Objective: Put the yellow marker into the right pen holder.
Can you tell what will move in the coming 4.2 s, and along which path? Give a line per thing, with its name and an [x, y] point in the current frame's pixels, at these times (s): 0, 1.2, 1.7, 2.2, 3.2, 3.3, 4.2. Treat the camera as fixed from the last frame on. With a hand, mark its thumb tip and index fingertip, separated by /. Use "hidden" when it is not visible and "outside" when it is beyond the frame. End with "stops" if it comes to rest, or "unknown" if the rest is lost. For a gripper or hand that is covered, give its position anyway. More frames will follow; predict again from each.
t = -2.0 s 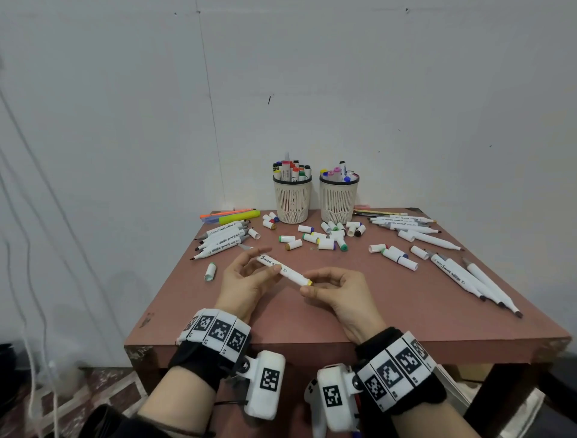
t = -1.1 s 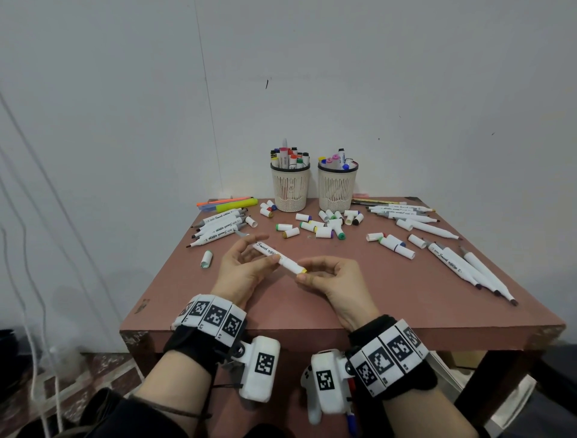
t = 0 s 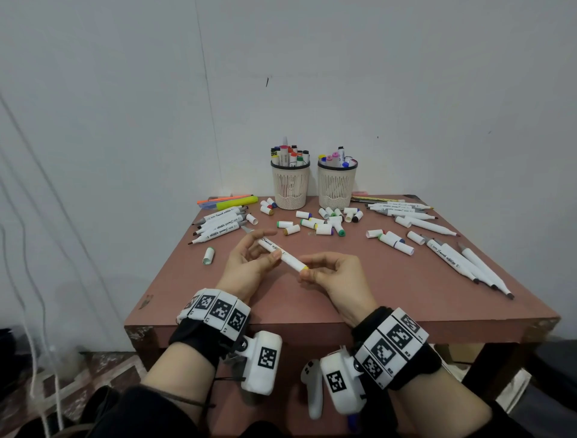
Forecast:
white marker with yellow ends: [279, 253] [274, 247] [277, 246] [277, 245] [294, 250] [296, 252] [304, 261]
white cap with yellow end: hidden hidden [319, 226] [315, 205] [352, 238] [352, 240] [335, 254]
left hand: [280, 255]/[278, 234] [279, 246]/[272, 234] [280, 246]/[276, 232] [281, 245]/[278, 230] [292, 259]/[288, 248] [294, 262]/[289, 250] [295, 268]/[294, 259]
right hand: [299, 276]/[299, 261] [381, 235]/[365, 222] [325, 225]/[315, 222] [320, 207]/[306, 202] [356, 236]/[360, 233] [356, 238]/[359, 234] [330, 257]/[332, 249]

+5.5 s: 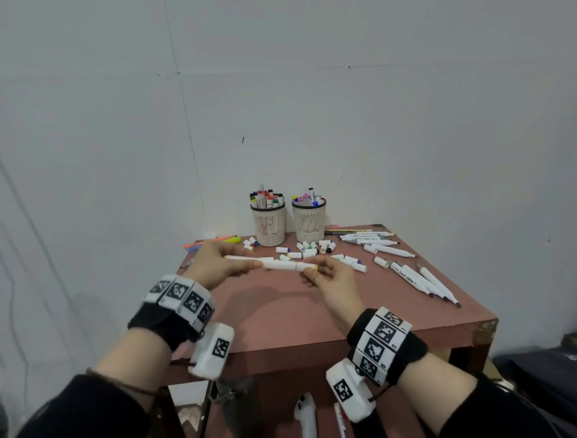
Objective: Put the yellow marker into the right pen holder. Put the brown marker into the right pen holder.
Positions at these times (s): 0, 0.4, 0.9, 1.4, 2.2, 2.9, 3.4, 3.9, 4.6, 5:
white marker with yellow ends: [273, 264] [283, 185] [311, 186] [310, 192] [314, 202] stops
white cap with yellow end: [307, 266] [311, 177] [316, 168] [316, 177] hidden hidden hidden hidden hidden hidden
white marker with brown tip: hidden hidden hidden [214, 269] [232, 229] [262, 297] [268, 295] [265, 292] [254, 288] [253, 288]
left hand: [260, 263]/[256, 258] [235, 235]/[233, 226] [211, 265]/[216, 260] [214, 274]/[222, 268] [235, 226]/[239, 216] [254, 290]/[259, 276] [262, 289]/[263, 278] [259, 286]/[259, 275] [249, 284]/[247, 272] [248, 284]/[246, 273]
right hand: [305, 271]/[304, 262] [311, 177]/[308, 168] [320, 165]/[309, 163] [317, 176]/[315, 170] [322, 198]/[316, 191] [314, 270]/[309, 269] [296, 261]/[291, 257] [314, 251]/[304, 241] [239, 248]/[231, 255] [242, 260]/[239, 259]

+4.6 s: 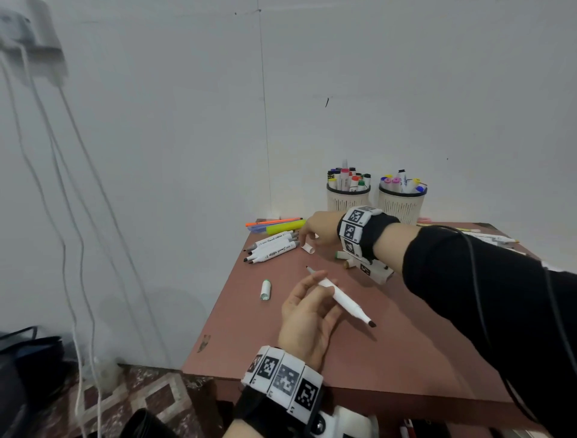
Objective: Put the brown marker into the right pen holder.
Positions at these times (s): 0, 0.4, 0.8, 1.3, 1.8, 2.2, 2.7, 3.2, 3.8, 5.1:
white marker with brown tip: [343, 298] [342, 298] [342, 298] [351, 297] [340, 293] [343, 291] [340, 288] [351, 297] [356, 301] [328, 283]
white cap with brown end: [308, 248] [309, 247] [341, 235] [402, 271] [412, 288] [411, 299] [400, 304] [388, 313] [387, 326] [340, 316]
left hand: [335, 291]/[335, 275] [334, 291]/[333, 276] [334, 290]/[332, 275] [346, 294]/[343, 270] [345, 292]/[335, 266] [346, 286]/[344, 269] [339, 283]/[337, 270] [349, 289]/[347, 273] [361, 301]/[360, 291] [337, 273]/[321, 272]
right hand: [313, 238]/[302, 244] [315, 251]/[312, 250] [341, 240]/[324, 238] [392, 283]/[390, 264] [407, 286]/[417, 273] [405, 298]/[419, 289] [394, 305]/[408, 297] [378, 322]/[386, 305] [374, 337]/[380, 322] [467, 263]/[451, 250]

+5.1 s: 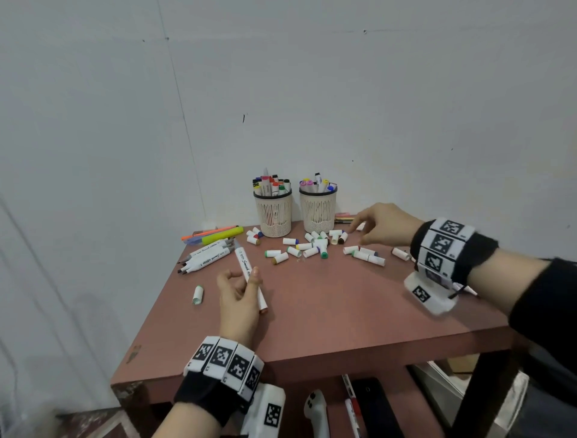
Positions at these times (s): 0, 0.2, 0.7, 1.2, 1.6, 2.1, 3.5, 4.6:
right hand: [360, 243]/[349, 235] [367, 258]/[352, 241] [357, 249]/[339, 238] [348, 245]/[326, 236] [354, 260]/[342, 256] [338, 237]/[326, 246] [331, 240]/[313, 234] [352, 224]/[337, 225]

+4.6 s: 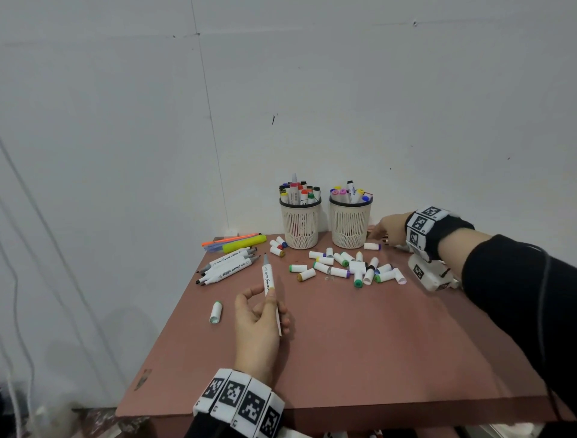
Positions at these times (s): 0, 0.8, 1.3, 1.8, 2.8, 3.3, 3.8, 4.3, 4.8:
white marker with brown tip: [270, 294] [272, 292] [272, 293] [272, 293] [271, 292] [282, 286] [314, 304] [329, 318] [339, 325]
white cap with brown end: hidden hidden hidden hidden [444, 280] [427, 262] [412, 283] [389, 298] [371, 312]
left hand: [272, 286]/[269, 283] [273, 287]/[268, 284] [273, 286]/[268, 284] [273, 286]/[268, 284] [273, 286]/[267, 283] [282, 290]/[281, 286] [310, 303]/[312, 301] [325, 318]/[328, 315] [332, 327]/[334, 322]
right hand: [389, 241]/[370, 240] [368, 255]/[339, 259] [367, 278]/[349, 270] [374, 274]/[356, 264] [450, 286]/[429, 277] [434, 267]/[412, 255] [403, 296]/[407, 268] [387, 300]/[393, 286] [365, 313]/[375, 302]

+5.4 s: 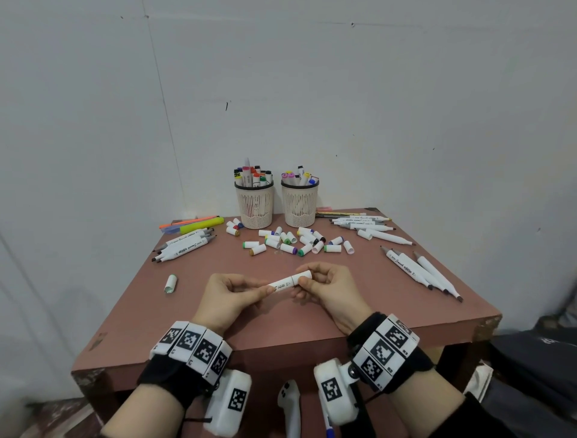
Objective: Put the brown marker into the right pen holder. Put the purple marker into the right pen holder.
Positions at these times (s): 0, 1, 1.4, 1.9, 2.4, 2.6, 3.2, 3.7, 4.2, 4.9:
white marker with brown tip: [276, 286] [258, 235] [268, 175] [282, 154] [288, 162] [292, 165] [302, 172] [296, 177] stops
white cap with brown end: [303, 276] [289, 242] [281, 195] hidden hidden hidden hidden hidden hidden hidden
white marker with dark purple tip: [406, 268] [406, 268] [406, 268] [400, 273] [366, 257] [349, 243] [334, 256] [344, 250] [345, 250] [349, 250]
left hand: [272, 289]/[271, 285] [234, 223]/[226, 215] [258, 165]/[251, 155] [273, 147]/[267, 139] [283, 148]/[277, 135] [289, 152]/[283, 143] [300, 173]/[298, 165] [262, 242]/[263, 234] [260, 257]/[258, 251] [270, 250]/[266, 237]
right hand: [299, 280]/[296, 274] [349, 270]/[344, 260] [418, 251]/[407, 244] [397, 269]/[389, 262] [367, 264]/[363, 244] [347, 251]/[343, 227] [329, 259]/[329, 243] [337, 251]/[341, 241] stops

